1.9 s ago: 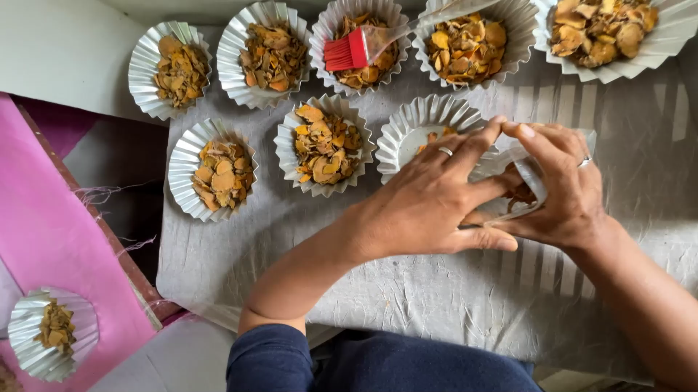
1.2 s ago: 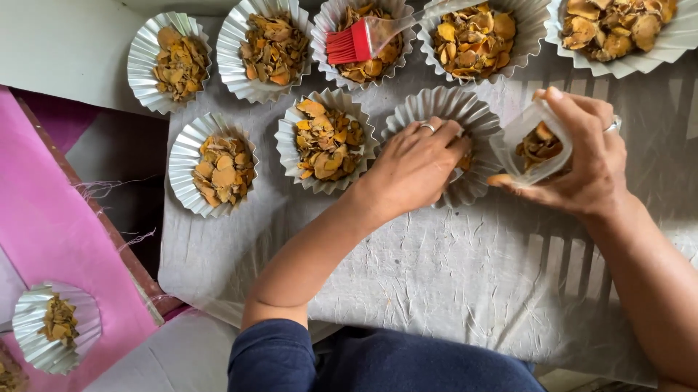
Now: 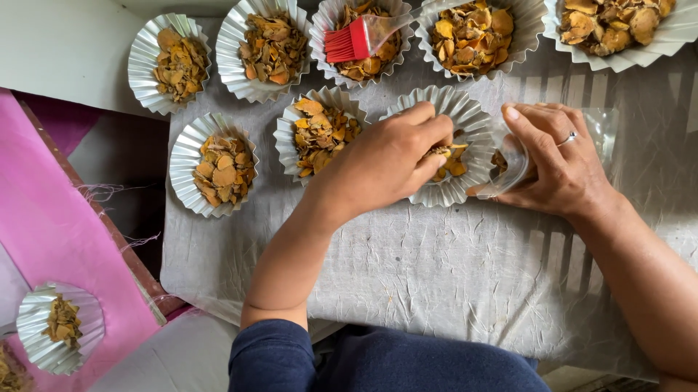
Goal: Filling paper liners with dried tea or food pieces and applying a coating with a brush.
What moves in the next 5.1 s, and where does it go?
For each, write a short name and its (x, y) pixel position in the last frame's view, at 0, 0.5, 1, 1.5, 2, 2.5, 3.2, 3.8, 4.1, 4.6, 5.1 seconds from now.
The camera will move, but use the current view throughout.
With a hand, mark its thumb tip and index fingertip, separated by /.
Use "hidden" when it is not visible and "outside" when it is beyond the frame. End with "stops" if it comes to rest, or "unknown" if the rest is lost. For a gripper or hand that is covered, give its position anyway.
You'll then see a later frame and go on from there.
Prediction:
clear plastic zip bag: (510, 163) (523, 154) (525, 157) (542, 150) (535, 152) (530, 152) (516, 157) (524, 151) (521, 152) stops
left hand: (440, 157)/(438, 153) (508, 175)/(521, 146) (492, 164)/(528, 147) (448, 163)/(464, 154) (434, 165)/(449, 162) (415, 164)/(439, 142) (465, 137)/(467, 131) (397, 161)/(438, 139) (408, 165)/(452, 144) (440, 157)/(454, 151) (453, 160)/(456, 160)
right hand: (476, 200)/(510, 113) (485, 192)/(528, 103) (483, 194)/(533, 100) (504, 206)/(579, 94) (496, 208)/(559, 100) (494, 209)/(552, 102) (480, 206)/(537, 110) (487, 207)/(551, 99) (485, 206)/(544, 104) (484, 208)/(542, 105) (484, 208)/(539, 107)

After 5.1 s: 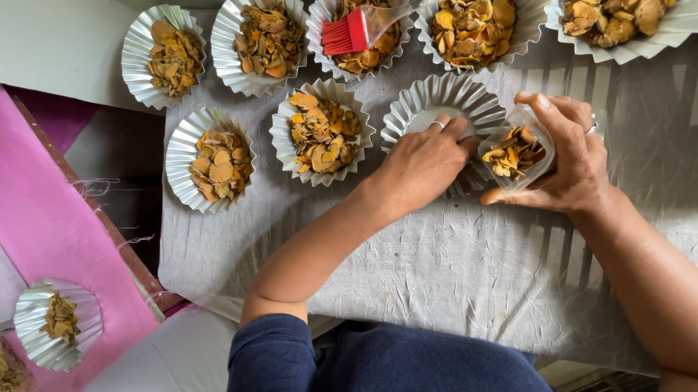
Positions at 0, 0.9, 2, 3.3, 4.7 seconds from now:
left hand: (453, 156)/(455, 156) (464, 137)/(460, 135) (413, 160)/(444, 143) (404, 161)/(435, 146) (429, 158)/(425, 148)

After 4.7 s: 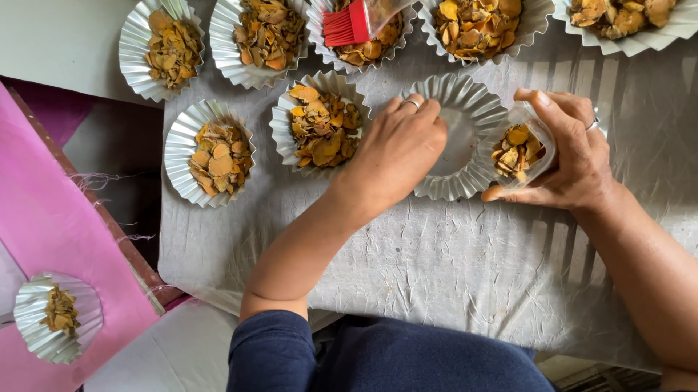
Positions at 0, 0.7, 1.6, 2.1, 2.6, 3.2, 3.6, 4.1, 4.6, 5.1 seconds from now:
clear plastic zip bag: (521, 149) (520, 149) (517, 151) (517, 151) (516, 152) (530, 152) (526, 166) (522, 94) (539, 96) (540, 105)
left hand: (431, 152)/(427, 141) (420, 139)/(431, 126) (421, 145)/(434, 134) (433, 148)/(436, 135) (417, 141)/(437, 114) (525, 186)/(504, 145) (518, 229)/(538, 180) (441, 147)/(464, 92) (464, 154)/(489, 98) (486, 162)/(516, 120)
right hand: (484, 200)/(538, 101) (484, 201)/(538, 101) (482, 202)/(534, 103) (484, 202)/(533, 105) (484, 203)/(532, 104) (489, 206)/(556, 96) (504, 148)/(547, 104) (628, 136)/(629, 82) (605, 132)/(596, 104) (586, 134)/(592, 144)

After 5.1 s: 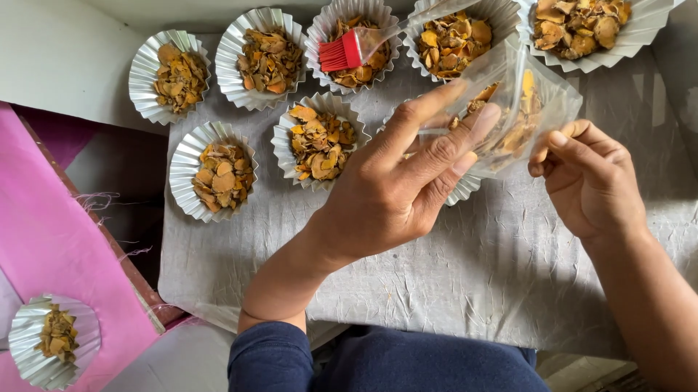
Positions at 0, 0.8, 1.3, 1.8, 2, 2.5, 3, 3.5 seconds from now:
clear plastic zip bag: (510, 112) (511, 124) (556, 182) (624, 168) (620, 162) (447, 148) (447, 159) (462, 168)
left hand: (468, 158)/(488, 117) (464, 176)/(465, 147) (509, 213)/(512, 206) (513, 202)/(529, 154) (511, 203)/(509, 124) (428, 148)/(423, 137) (451, 153)/(450, 134) (456, 158)/(448, 155)
right hand: (554, 139)/(561, 147) (576, 150)/(556, 160) (658, 176)/(626, 112) (685, 161)/(638, 137) outside/(665, 124) (507, 118)/(497, 94) (469, 141)/(462, 126) (470, 147)/(472, 141)

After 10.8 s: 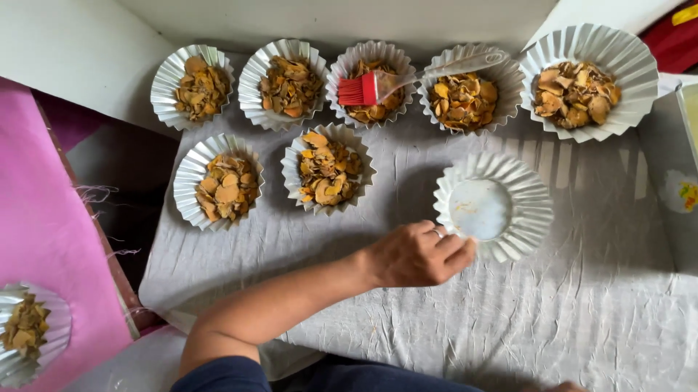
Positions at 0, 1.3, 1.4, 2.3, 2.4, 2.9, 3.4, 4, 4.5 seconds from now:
fluted silver liner cup: (492, 207) (558, 197) stops
fluted silver liner cup with dried slices: (328, 169) (436, 179) (436, 181) (434, 188) stops
red silicone brush with clear handle: (388, 84) (388, 84) (388, 84) (402, 66) (396, 63) (347, 173) (366, 197) (354, 183) (365, 211)
dried orange slice: hidden hidden hidden hidden hidden (428, 146) (520, 156) (538, 172) (538, 172)
left hand: (460, 243)/(474, 240) (436, 233)/(436, 205) (437, 236)/(431, 202) (400, 74)/(391, 60) (393, 72)/(380, 66) (359, 166)/(362, 162) (389, 188)/(390, 179) (369, 182)/(356, 166) (388, 208)/(382, 191)
right hand: (591, 377)/(577, 346) (562, 267)/(561, 226) (560, 264)/(565, 227) (430, 161)/(427, 140) (431, 158)/(432, 134) (426, 149)/(431, 145) (530, 163)/(531, 164) (446, 195)/(454, 171) (452, 186)/(449, 176)

